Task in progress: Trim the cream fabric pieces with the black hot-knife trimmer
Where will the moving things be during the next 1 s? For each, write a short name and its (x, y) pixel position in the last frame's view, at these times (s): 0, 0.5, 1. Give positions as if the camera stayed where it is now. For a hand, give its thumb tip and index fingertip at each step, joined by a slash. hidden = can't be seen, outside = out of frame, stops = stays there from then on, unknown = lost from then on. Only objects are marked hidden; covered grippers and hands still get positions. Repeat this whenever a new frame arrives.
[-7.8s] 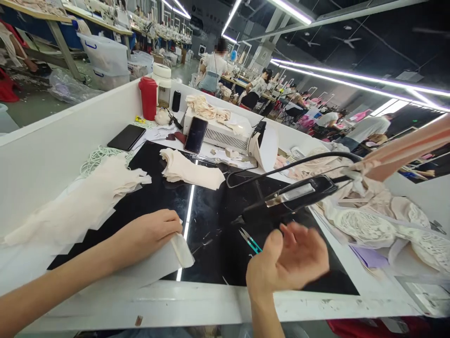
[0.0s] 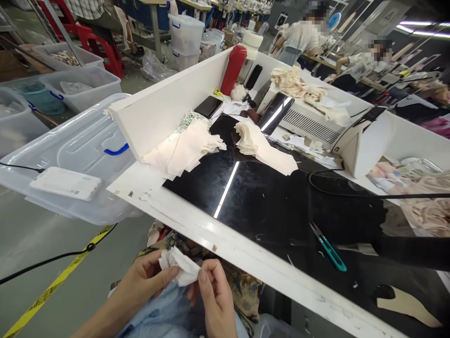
small white cloth: (180, 266) (192, 282) (198, 279)
left hand: (181, 265)/(173, 277) (187, 267)/(186, 279) (203, 246)/(196, 262)
right hand: (202, 270)/(193, 278) (204, 267)/(193, 272) (216, 277)/(221, 238)

